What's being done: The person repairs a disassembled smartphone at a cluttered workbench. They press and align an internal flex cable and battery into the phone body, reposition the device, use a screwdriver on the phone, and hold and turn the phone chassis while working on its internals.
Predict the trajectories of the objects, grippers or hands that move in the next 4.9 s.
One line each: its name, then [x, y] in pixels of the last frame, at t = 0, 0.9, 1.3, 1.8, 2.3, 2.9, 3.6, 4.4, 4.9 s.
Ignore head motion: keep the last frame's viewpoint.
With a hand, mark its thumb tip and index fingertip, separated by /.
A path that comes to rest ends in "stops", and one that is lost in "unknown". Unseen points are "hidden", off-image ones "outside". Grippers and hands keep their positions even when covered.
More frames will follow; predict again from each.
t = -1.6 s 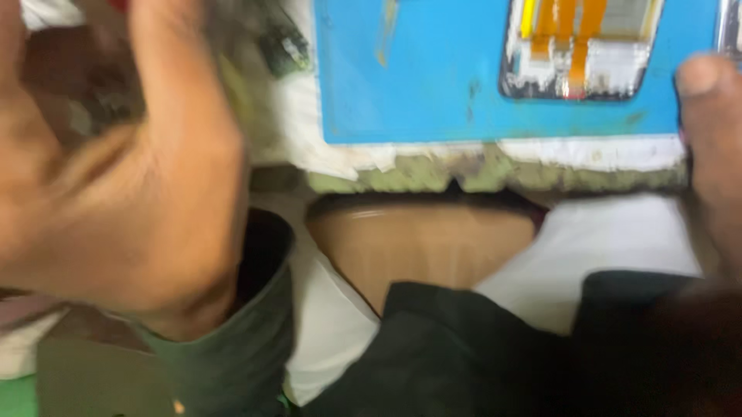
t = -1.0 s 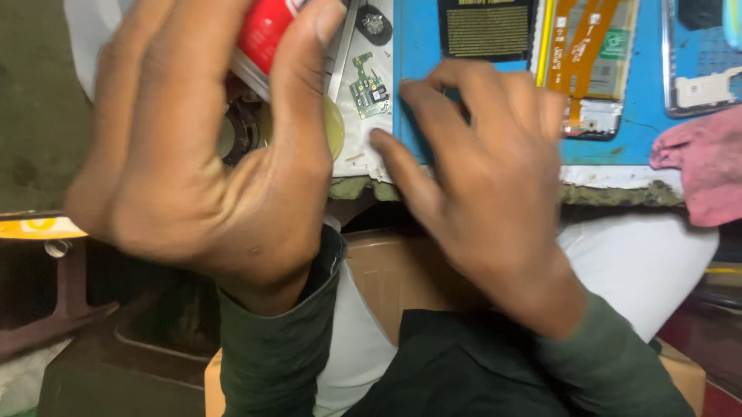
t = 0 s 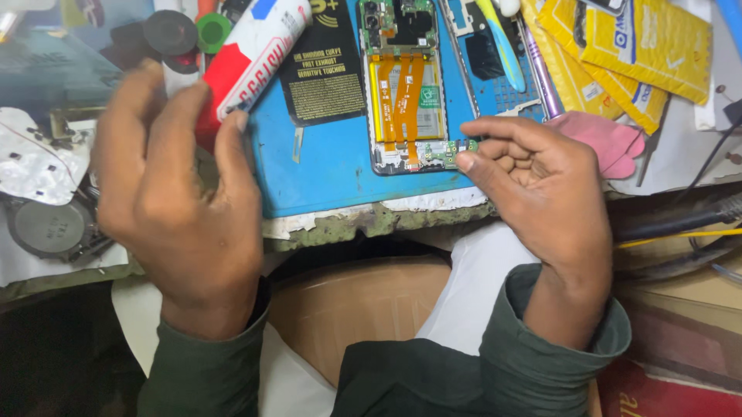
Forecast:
red and white glue tube: [249, 58] [243, 72] stops
small green circuit board: [454, 152] [451, 152] [440, 160] [439, 169] [431, 164] [429, 152] [422, 153] [449, 157] [455, 158]
left hand: [229, 148]/[197, 100] [425, 157]/[404, 135] [454, 102]/[409, 109] [454, 107]/[406, 111] [457, 102]/[406, 109] [438, 124]/[409, 113] [427, 104]/[403, 108] [418, 105]/[398, 103] [410, 101]/[395, 95]
right hand: [465, 162]/[468, 130] [471, 174]/[469, 130] [459, 176]/[459, 134] [455, 185]/[454, 145] [440, 185]/[448, 154] [439, 170]/[444, 153] [428, 173]/[440, 147] [439, 175]/[441, 126] [467, 168]/[474, 128]

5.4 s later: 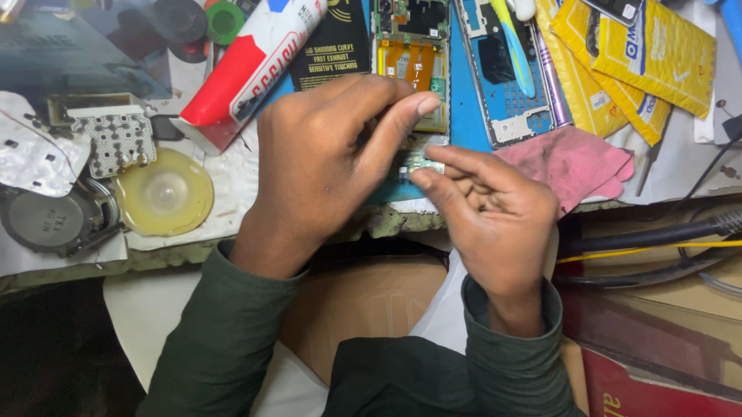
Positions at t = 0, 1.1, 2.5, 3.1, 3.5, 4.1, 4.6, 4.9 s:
small green circuit board: [420, 168] [414, 165] [451, 167] [456, 155] [446, 164] [424, 155] [412, 156] [411, 152]
left hand: [425, 102]/[406, 100] [384, 149]/[398, 95] [399, 166]/[430, 117] [404, 152]/[438, 119] [405, 148]/[433, 112] [427, 118]/[420, 100] [422, 103]/[413, 89] [420, 109]/[413, 93]
right hand: [423, 181]/[433, 153] [426, 181]/[441, 154] [474, 166]/[485, 150] [485, 160]/[492, 144] [471, 163]/[478, 153] [445, 160]/[452, 150] [425, 160]/[433, 144] [425, 158]/[434, 148]

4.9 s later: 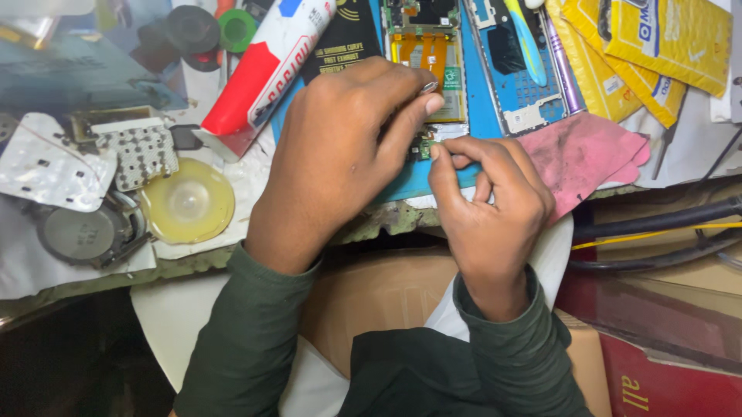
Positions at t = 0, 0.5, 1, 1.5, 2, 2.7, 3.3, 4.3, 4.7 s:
small green circuit board: [425, 146] [432, 147] [430, 147] [426, 141] [434, 139] [435, 141] [429, 140] [439, 138] [441, 138]
left hand: [436, 103]/[427, 88] [429, 110]/[423, 95] [427, 113]/[424, 95] [398, 141]/[412, 93] [408, 163]/[422, 107] [410, 160]/[426, 105] [406, 154]/[423, 105] [403, 176]/[419, 130] [395, 187]/[409, 131]
right hand: [439, 151]/[449, 141] [414, 180]/[419, 157] [414, 183]/[420, 153] [427, 161]/[437, 141] [437, 160]/[442, 142] [441, 173]/[439, 147] [448, 170]/[444, 139] [443, 180]/[437, 147] [442, 178]/[438, 150]

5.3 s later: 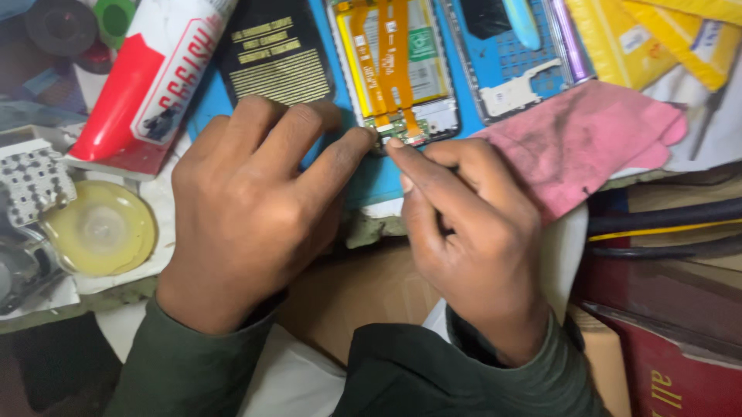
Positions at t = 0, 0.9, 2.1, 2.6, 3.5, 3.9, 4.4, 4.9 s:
small green circuit board: [398, 129] [398, 128] [397, 129] [397, 133] [401, 131] [401, 124] [419, 112] [412, 113]
left hand: [337, 173]/[360, 124] [344, 170]/[370, 121] [319, 198]/[369, 129] [333, 183]/[369, 128] [345, 181]/[371, 120] [289, 245]/[284, 236] [299, 272]/[289, 265] [272, 308]/[259, 273]
right hand: [415, 176]/[398, 140] [414, 179]/[398, 141] [414, 180]/[397, 139] [406, 178]/[395, 142] [409, 176]/[397, 142] [422, 155]/[412, 134] [447, 155]/[423, 139] [444, 161]/[417, 132]

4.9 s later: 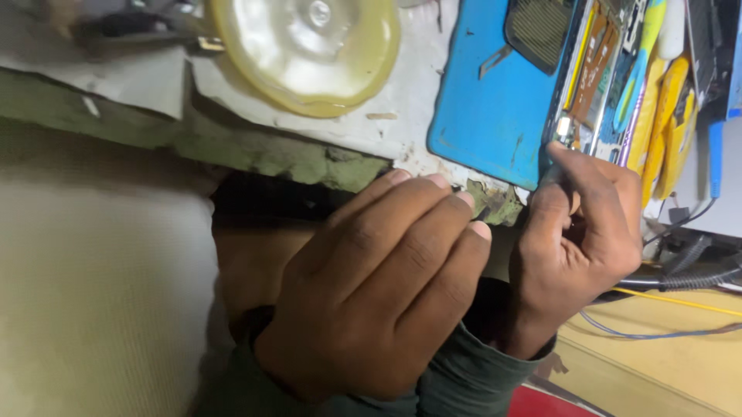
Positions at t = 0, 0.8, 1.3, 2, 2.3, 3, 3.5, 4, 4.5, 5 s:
left hand: [468, 264]/[474, 217] [474, 256]/[471, 219] [468, 261]/[470, 221] [466, 240]/[469, 221] [463, 239]/[470, 222] [467, 242]/[470, 224] [464, 244]/[469, 221] [465, 244]/[467, 216] [466, 253]/[467, 219] [477, 248]/[475, 218]
right hand: [557, 184]/[564, 151] [557, 181]/[560, 156] [571, 171]/[585, 154] [569, 169]/[571, 131] [563, 179]/[566, 140] [567, 170]/[572, 136] [562, 159]/[575, 122] [562, 163]/[561, 138] [566, 152]/[592, 117] [559, 168]/[573, 131]

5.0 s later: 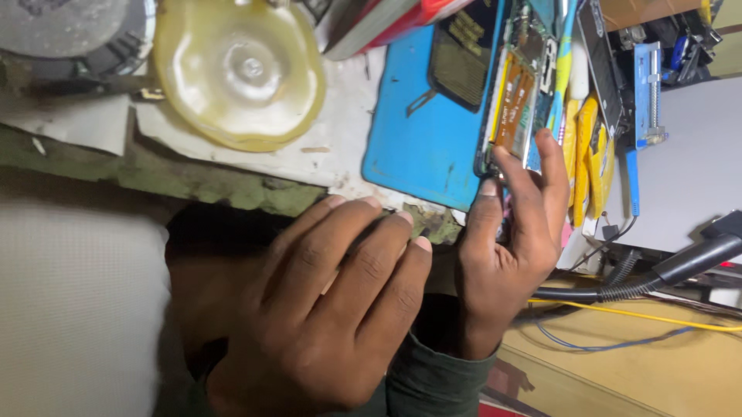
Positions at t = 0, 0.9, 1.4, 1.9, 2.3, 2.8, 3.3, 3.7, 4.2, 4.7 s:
left hand: [411, 264]/[408, 237] [465, 198]/[477, 152] [456, 188]/[449, 161] [457, 189]/[448, 157] [458, 199]/[455, 158] [470, 235]/[477, 149] [467, 244]/[481, 153] [482, 168]/[497, 141] [485, 157]/[521, 124] [432, 188]/[497, 144]
right hand: [494, 192]/[503, 160] [488, 187]/[490, 167] [492, 187]/[490, 156] [488, 193]/[487, 162] [486, 187]/[494, 160] [498, 187]/[501, 166] [518, 178]/[515, 151] [506, 175]/[516, 158] [505, 170]/[518, 144] [503, 179]/[500, 177]

